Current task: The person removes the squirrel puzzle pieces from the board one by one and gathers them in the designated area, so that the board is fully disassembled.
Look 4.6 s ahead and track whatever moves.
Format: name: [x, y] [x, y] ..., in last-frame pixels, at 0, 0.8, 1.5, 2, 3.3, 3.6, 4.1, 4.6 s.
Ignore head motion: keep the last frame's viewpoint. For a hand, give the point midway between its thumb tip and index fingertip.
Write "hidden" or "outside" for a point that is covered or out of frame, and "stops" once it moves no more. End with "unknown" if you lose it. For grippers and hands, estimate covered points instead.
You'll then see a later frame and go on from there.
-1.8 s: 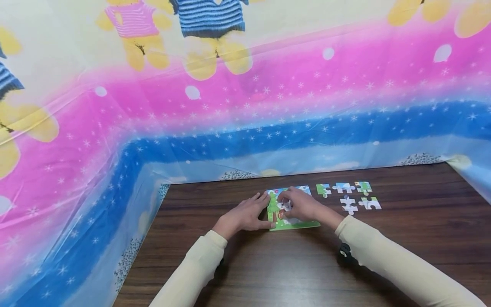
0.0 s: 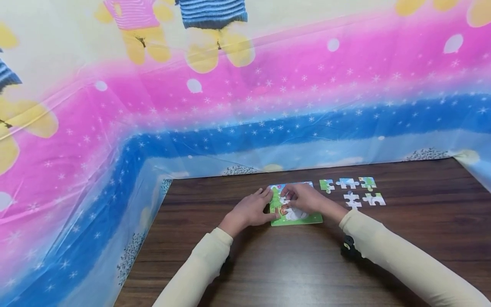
green and white side-edge puzzle piece: [280, 201] [302, 197] [330, 203] [331, 203] hidden hidden hidden hidden
right hand: [278, 199] [298, 194] [325, 198] [326, 196] [299, 206] stops

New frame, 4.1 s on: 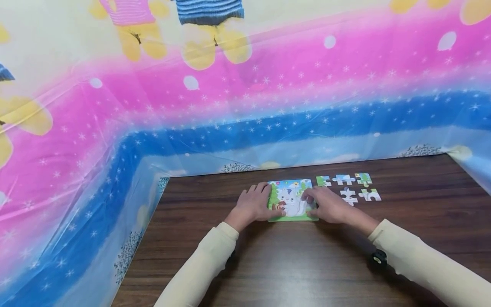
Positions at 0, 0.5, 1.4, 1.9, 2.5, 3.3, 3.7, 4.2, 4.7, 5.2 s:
green corner puzzle piece with white tail: [308, 210] [309, 210] [309, 210] [307, 206] [343, 208] [378, 213] stops
right hand: [297, 204] [297, 204] [298, 206] [299, 203] [335, 203] [366, 207] [360, 205] [313, 215] [291, 207] [288, 207]

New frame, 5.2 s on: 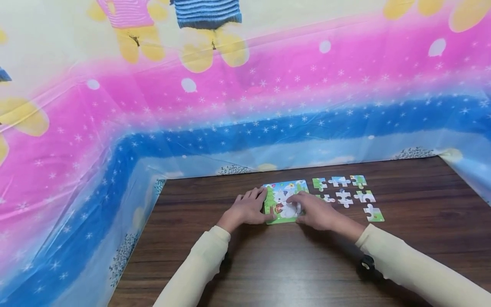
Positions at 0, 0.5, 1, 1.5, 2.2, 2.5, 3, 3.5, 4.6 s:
white squirrel-body puzzle piece: [289, 212] [289, 212] [289, 212] [289, 212] [289, 211] [289, 211] [308, 211] [345, 215] hidden
right hand: [285, 209] [284, 208] [282, 209] [282, 209] [283, 209] [282, 208] [300, 207] [335, 211] [300, 209]

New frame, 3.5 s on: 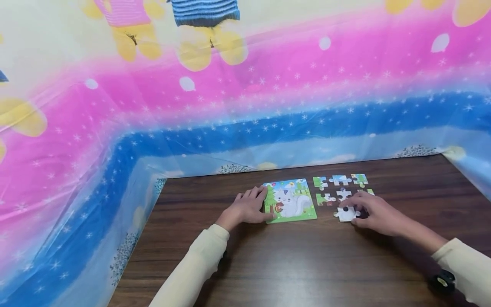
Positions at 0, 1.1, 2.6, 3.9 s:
right hand: [335, 210] [300, 208] [269, 207] [273, 205]

